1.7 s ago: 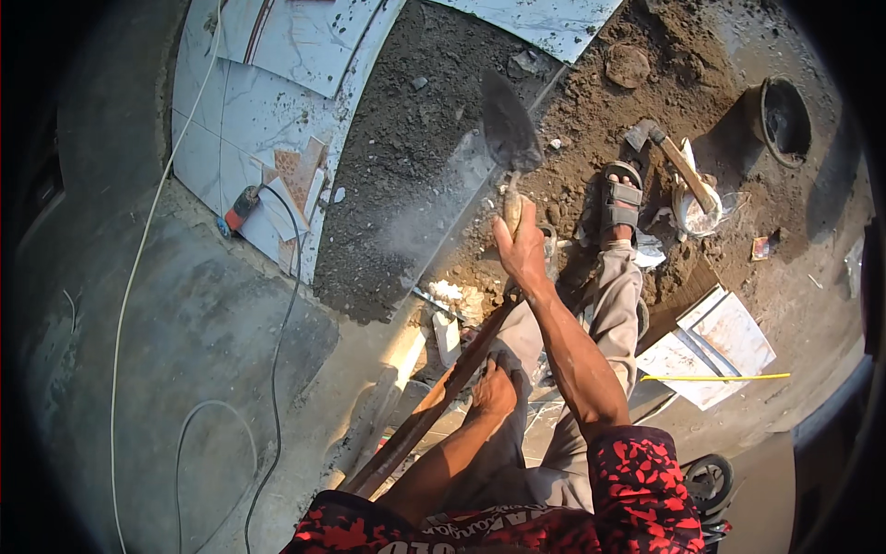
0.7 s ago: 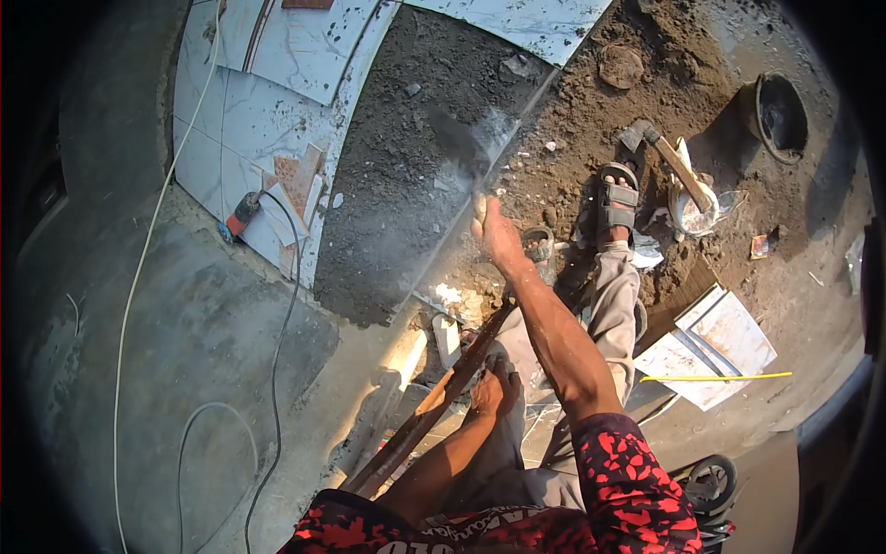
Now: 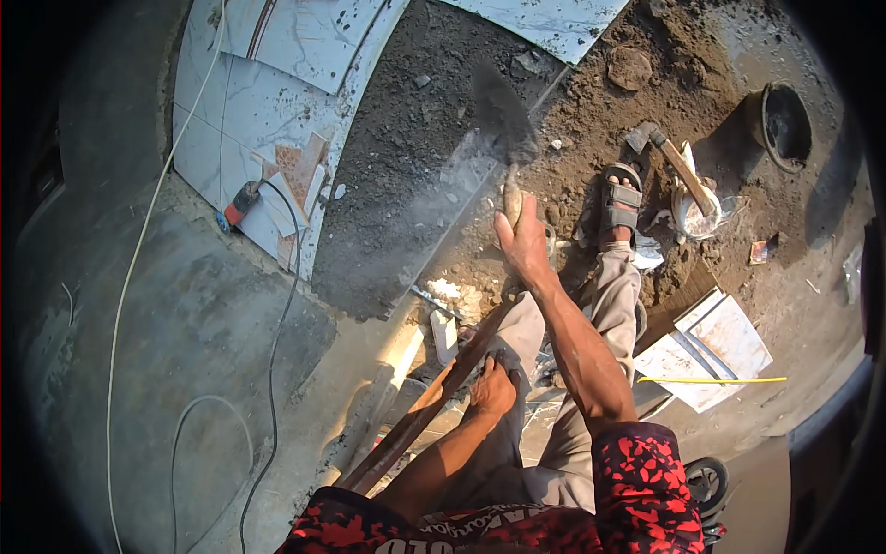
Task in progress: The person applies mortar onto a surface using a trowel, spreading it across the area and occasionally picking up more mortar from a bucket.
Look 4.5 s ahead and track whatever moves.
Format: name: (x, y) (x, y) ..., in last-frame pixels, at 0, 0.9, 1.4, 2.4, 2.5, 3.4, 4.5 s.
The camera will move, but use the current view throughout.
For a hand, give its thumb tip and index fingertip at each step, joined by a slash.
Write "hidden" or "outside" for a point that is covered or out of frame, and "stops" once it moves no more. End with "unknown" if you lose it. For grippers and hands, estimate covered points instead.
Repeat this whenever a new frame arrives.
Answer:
steel trowel with wooden handle: (508, 136) (559, 120) (468, 149) (565, 168) (491, 192) (506, 160) (474, 150)
left hand: (509, 375)/(502, 360) (510, 372)/(503, 362) (515, 371)/(509, 366) (514, 380)/(504, 365) (524, 379)/(514, 362) (511, 375)/(508, 365) (530, 374)/(517, 359)
right hand: (509, 217)/(526, 200) (505, 205)/(524, 188) (499, 219)/(507, 195) (517, 238)/(532, 223) (519, 255)/(528, 235) (515, 237)/(530, 220) (505, 211)/(510, 193)

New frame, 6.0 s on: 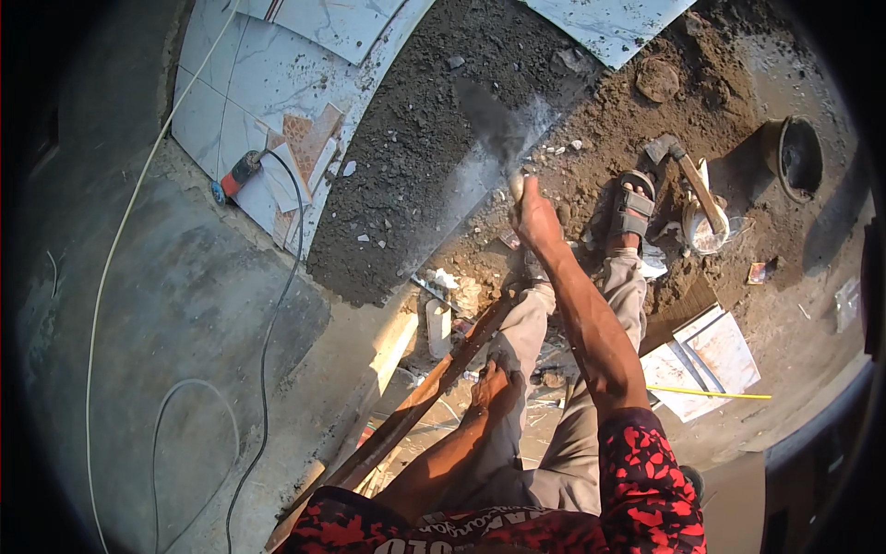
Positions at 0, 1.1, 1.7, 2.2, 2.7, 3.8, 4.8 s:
steel trowel with wooden handle: (496, 134) (519, 125) (546, 123) (484, 167) (537, 149) (763, 416) (770, 446)
left hand: (503, 377)/(497, 374) (500, 380)/(492, 369) (507, 377)/(495, 361) (509, 376)/(499, 361) (504, 374)/(489, 363) (479, 365)/(467, 339) (434, 357)/(429, 354)
right hand: (513, 200)/(525, 187) (503, 210)/(519, 197) (525, 208)/(539, 204) (512, 235)/(526, 223) (497, 225)/(512, 218) (729, 434)/(731, 439) (730, 470)/(731, 477)

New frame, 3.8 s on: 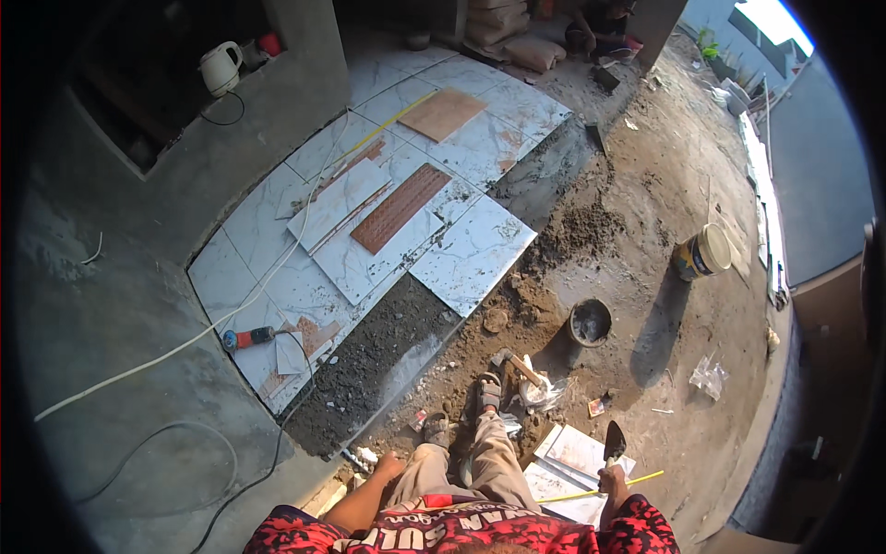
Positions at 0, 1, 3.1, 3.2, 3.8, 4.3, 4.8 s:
steel trowel with wooden handle: (613, 446) (588, 423) (567, 339) (564, 342) (607, 157) (294, 242) (422, 277)
left hand: (406, 461)/(396, 454) (380, 452)/(374, 458) (370, 395)/(368, 398) (362, 393)/(361, 396) (397, 427)/(399, 426) (391, 416)/(390, 416) (450, 468)/(455, 471)
right hand: (597, 470)/(601, 472) (581, 454)/(586, 457) (561, 368)/(564, 366) (558, 375)/(560, 373) (594, 196)/(600, 198) (356, 232)/(358, 222) (445, 283)/(457, 290)

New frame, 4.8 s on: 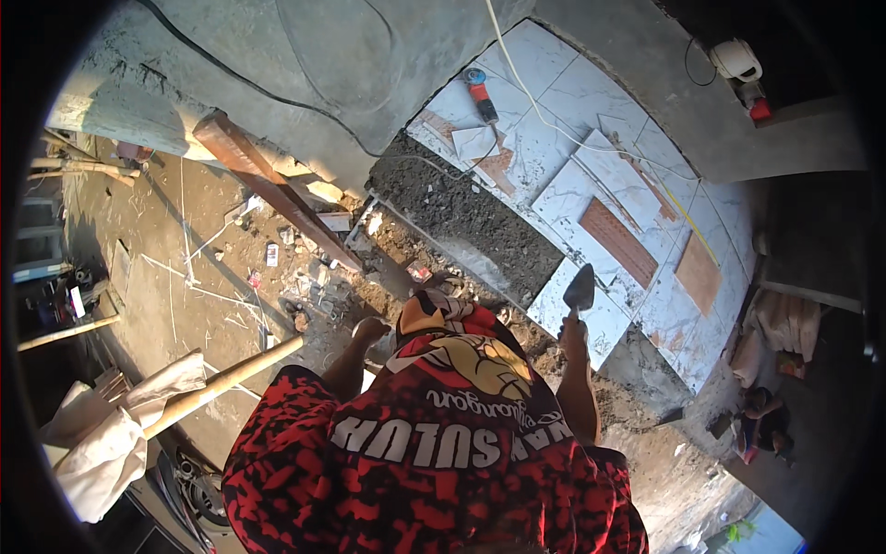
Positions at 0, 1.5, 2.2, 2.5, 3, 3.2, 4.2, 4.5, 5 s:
steel trowel with wooden handle: (579, 294) (557, 325) (482, 308) (461, 259) (421, 238) (446, 238) (452, 229) (442, 230) (404, 219)
pale bucket of grey mortar: hidden (388, 330) (374, 337) (341, 327) (338, 315) stops
left hand: (396, 326)/(391, 330) (378, 358)/(365, 352) (362, 346)/(362, 351) (327, 339)/(330, 346) (340, 334)/(327, 331) (387, 343)/(379, 337) (370, 346)/(369, 330) (360, 334)/(357, 320) (359, 338)/(356, 328)
right hand: (574, 315)/(568, 325) (555, 361)/(560, 367) (497, 330)/(503, 317) (479, 284)/(483, 272) (431, 259)/(438, 253) (455, 258)/(461, 252) (450, 254)/(457, 248) (439, 257)/(446, 253) (413, 238)/(418, 237)

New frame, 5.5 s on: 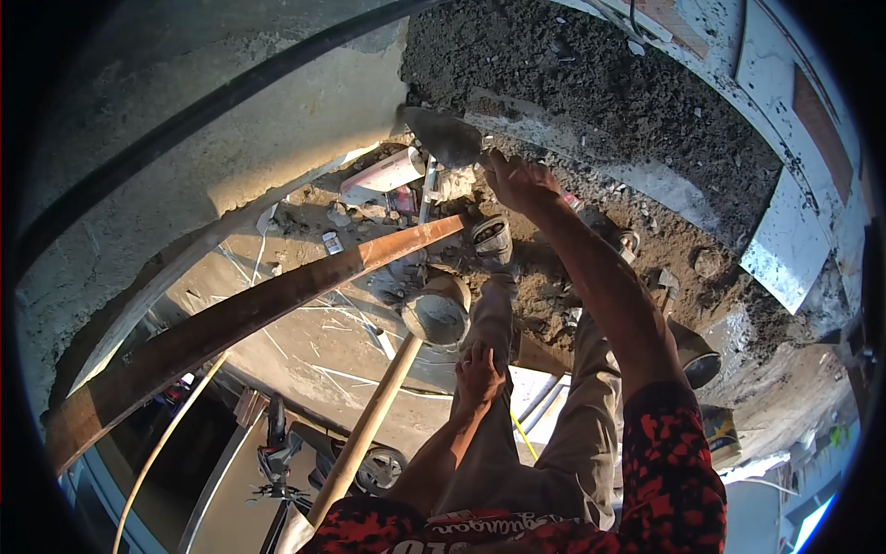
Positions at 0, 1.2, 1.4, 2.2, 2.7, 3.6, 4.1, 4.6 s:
steel trowel with wooden handle: (451, 141) (444, 107) (445, 114) (516, 136) (517, 112) (443, 102) (515, 138) (522, 120)
right hand: (485, 172)/(491, 162) (467, 131)/(478, 123) (467, 144)/(473, 131) (548, 176)/(555, 168) (551, 142)/(552, 122) (472, 122)/(479, 110) (554, 178)/(564, 167) (553, 154)/(560, 157)

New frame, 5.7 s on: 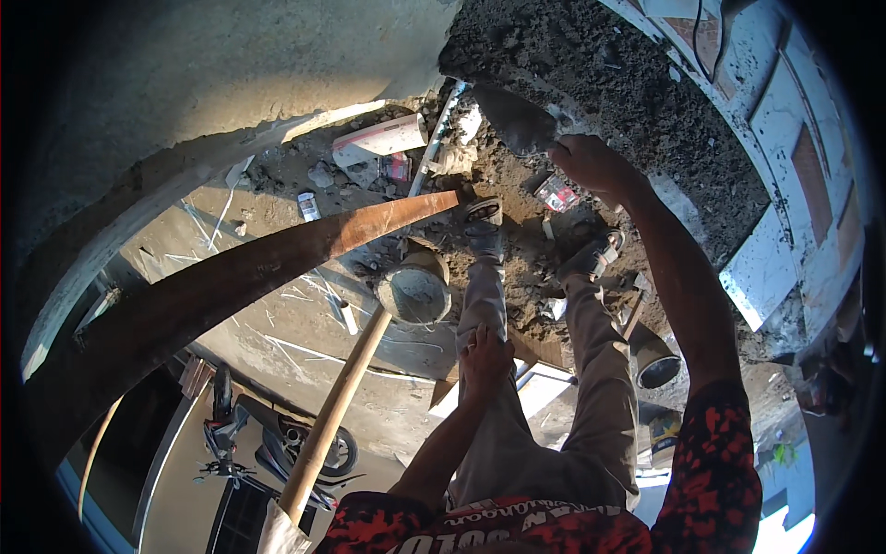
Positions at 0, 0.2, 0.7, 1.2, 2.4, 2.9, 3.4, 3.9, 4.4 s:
steel trowel with wooden handle: (521, 123) (496, 83) (549, 121) (528, 127) (520, 85) (530, 79) (512, 66) (551, 12) (553, 8)
right hand: (550, 144)/(560, 150) (521, 131)/(527, 127) (569, 168)/(576, 164) (540, 170)/(549, 162) (520, 147)/(523, 133) (511, 110)/(516, 115) (505, 91)/(513, 91) (585, 44)/(589, 25) (571, 9)/(578, 17)

